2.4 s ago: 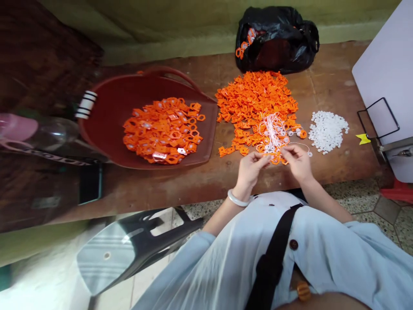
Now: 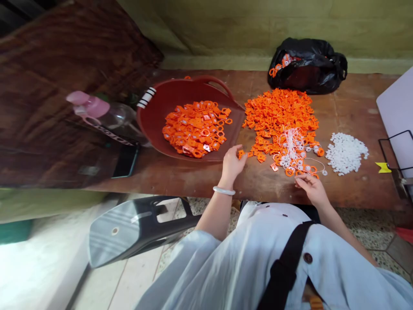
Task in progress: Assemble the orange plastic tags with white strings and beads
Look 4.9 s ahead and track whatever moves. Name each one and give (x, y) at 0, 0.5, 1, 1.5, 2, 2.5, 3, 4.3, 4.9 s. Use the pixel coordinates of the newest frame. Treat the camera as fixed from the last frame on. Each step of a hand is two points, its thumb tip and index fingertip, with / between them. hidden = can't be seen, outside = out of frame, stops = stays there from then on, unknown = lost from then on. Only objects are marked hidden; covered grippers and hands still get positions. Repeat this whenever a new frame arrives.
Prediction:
left hand: (246, 154)/(242, 146) (265, 158)/(263, 153) (267, 153)/(269, 151) (270, 174)/(274, 174) (278, 165)/(278, 163) (276, 163)/(277, 162) (279, 172)/(278, 170) (280, 159)/(277, 153) (283, 167)/(284, 164)
right hand: (296, 180)/(295, 180) (291, 185)/(290, 185) (308, 177)/(306, 176) (325, 156)/(323, 156) (304, 164)/(301, 159) (290, 167)/(289, 164) (283, 166)/(281, 167) (282, 173)/(283, 177) (288, 172)/(287, 177)

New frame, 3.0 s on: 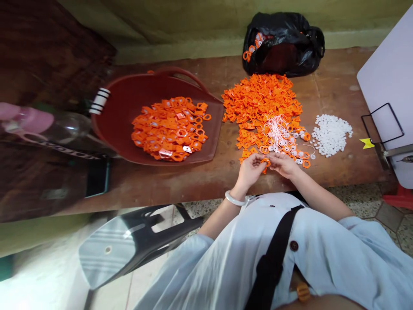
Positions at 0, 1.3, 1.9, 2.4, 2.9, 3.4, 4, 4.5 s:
orange ring with white string and spool: (267, 160) (267, 157) (270, 156) (272, 156) (275, 158) (280, 163) (274, 162) (265, 165)
left hand: (266, 163)/(265, 161) (264, 149)/(260, 144) (268, 158)/(269, 154) (271, 158)/(269, 153) (274, 161)/(274, 158) (275, 165)/(276, 163) (272, 163)/(273, 158) (265, 161)/(265, 159)
right hand: (269, 156)/(268, 158) (269, 164)/(271, 167) (274, 162)/(274, 166) (274, 159)/(273, 163) (277, 155)/(275, 159) (279, 156)/(276, 161) (271, 173)/(271, 178) (273, 179)/(274, 185)

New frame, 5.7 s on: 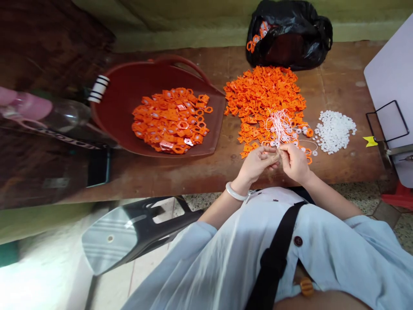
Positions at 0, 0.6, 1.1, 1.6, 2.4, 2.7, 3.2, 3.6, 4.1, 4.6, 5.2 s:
orange ring with white string and spool: (277, 151) (277, 157) (277, 157) (273, 152) (283, 161) (291, 167) (279, 165) (281, 160) (281, 162) (281, 160) (275, 166)
orange plastic tag body: (265, 166) (265, 166) (265, 166) hidden hidden (263, 164) (264, 164) (273, 158) (276, 161) (275, 161) (271, 166)
left hand: (281, 155)/(276, 152) (282, 162)/(277, 155) (279, 159)/(277, 158) (273, 149)/(270, 156) unknown
right hand: (280, 152)/(278, 155) (282, 155)/(279, 159) (282, 154)/(281, 157) (277, 158)/(274, 155) (284, 159)/(288, 159) (288, 166)/(287, 160) (275, 164)/(275, 160) (280, 160)/(277, 154) (283, 158)/(280, 154) (281, 164)/(281, 156) (278, 169)/(270, 168)

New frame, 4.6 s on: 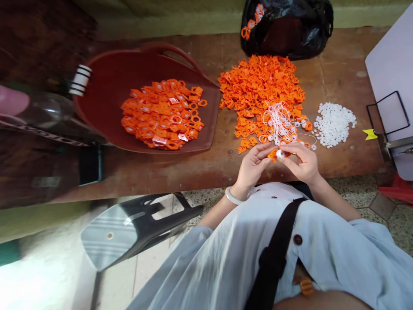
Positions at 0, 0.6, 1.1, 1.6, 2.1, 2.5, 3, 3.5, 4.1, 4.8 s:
orange ring with white string and spool: (279, 154) (272, 161) (274, 164) (276, 164) (278, 160) (277, 159) (269, 158) (275, 159) (272, 159) (243, 159)
orange plastic tag body: (273, 155) (270, 161) (271, 164) (274, 164) (277, 160) (275, 159) (269, 157) (274, 156) (271, 156) (241, 157)
left hand: (273, 158)/(270, 145) (270, 161)/(273, 148) (271, 165)/(275, 151) (276, 164)/(273, 157) (276, 161)/(273, 157) (276, 162)/(270, 156) (267, 159)/(263, 152) (272, 155)/(269, 151) (270, 154)/(268, 153) (239, 155)/(239, 153)
right hand: (279, 159)/(279, 150) (276, 164)/(267, 163) (275, 166)/(276, 170) (276, 168)/(282, 171) (280, 164)/(278, 155) (274, 160)/(277, 162) (319, 135)/(315, 134) (278, 152)/(272, 153) (277, 156)/(268, 156) (258, 143)/(253, 145)

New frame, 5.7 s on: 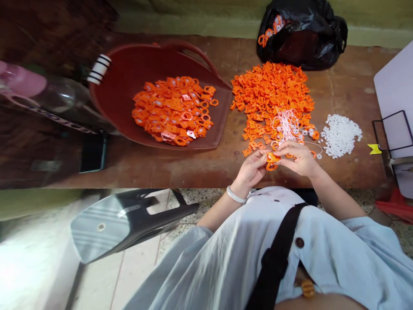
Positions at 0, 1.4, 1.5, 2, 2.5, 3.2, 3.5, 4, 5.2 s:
orange ring with white string and spool: (272, 164) (281, 168) (281, 157) (278, 153) (276, 155) (290, 153) (286, 155) (290, 154) (271, 161)
orange plastic tag body: (272, 160) (282, 168) (281, 158) (275, 152) (272, 153) (244, 137) (277, 152) (272, 147) (272, 160)
left hand: (270, 156)/(269, 153) (279, 170)/(277, 164) (275, 160)/(277, 157) (277, 158)/(268, 152) (272, 155)/(265, 149) (241, 136)/(233, 133) (267, 148)/(260, 144) (271, 149)/(262, 146) (271, 159)/(265, 156)
right hand: (276, 161)/(272, 158) (277, 173)/(280, 167) (279, 161)/(282, 161) (277, 158)/(278, 155) (278, 156)/(280, 159) (294, 153)/(298, 155) (291, 152)/(295, 154) (293, 151)/(297, 153) (282, 164)/(280, 155)

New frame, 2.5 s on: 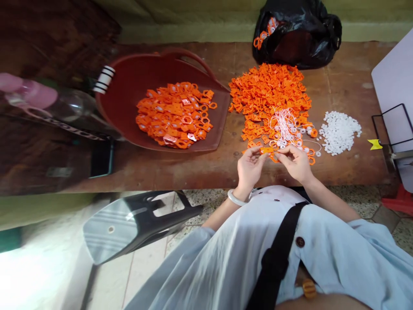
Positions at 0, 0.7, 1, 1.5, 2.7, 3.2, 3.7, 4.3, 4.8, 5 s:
orange ring with white string and spool: (273, 153) (287, 151) (283, 153) (287, 151) (268, 160) (264, 165) hidden hidden hidden hidden
orange plastic tag body: (267, 151) (239, 137) (272, 150) (267, 146) (268, 158) (261, 164) (137, 109) stops
orange ring with white string and spool: hidden hidden hidden hidden hidden hidden hidden (290, 150) (282, 156) (282, 157)
left hand: (268, 153)/(262, 148) (237, 136)/(230, 134) (264, 147)/(257, 143) (268, 148)/(259, 145) (268, 158)/(263, 155) (263, 164)/(259, 160) (228, 138)/(217, 131) (264, 155)/(261, 151) (275, 152)/(277, 154) (274, 155)/(273, 154)
right hand: (274, 154)/(277, 157) (291, 150)/(294, 152) (288, 150)/(291, 152) (290, 148)/(294, 150) (279, 162)/(278, 154) (277, 164)/(277, 160) (287, 165)/(286, 164) (283, 151)/(283, 152) (280, 158)/(281, 159) (284, 159)/(284, 161)

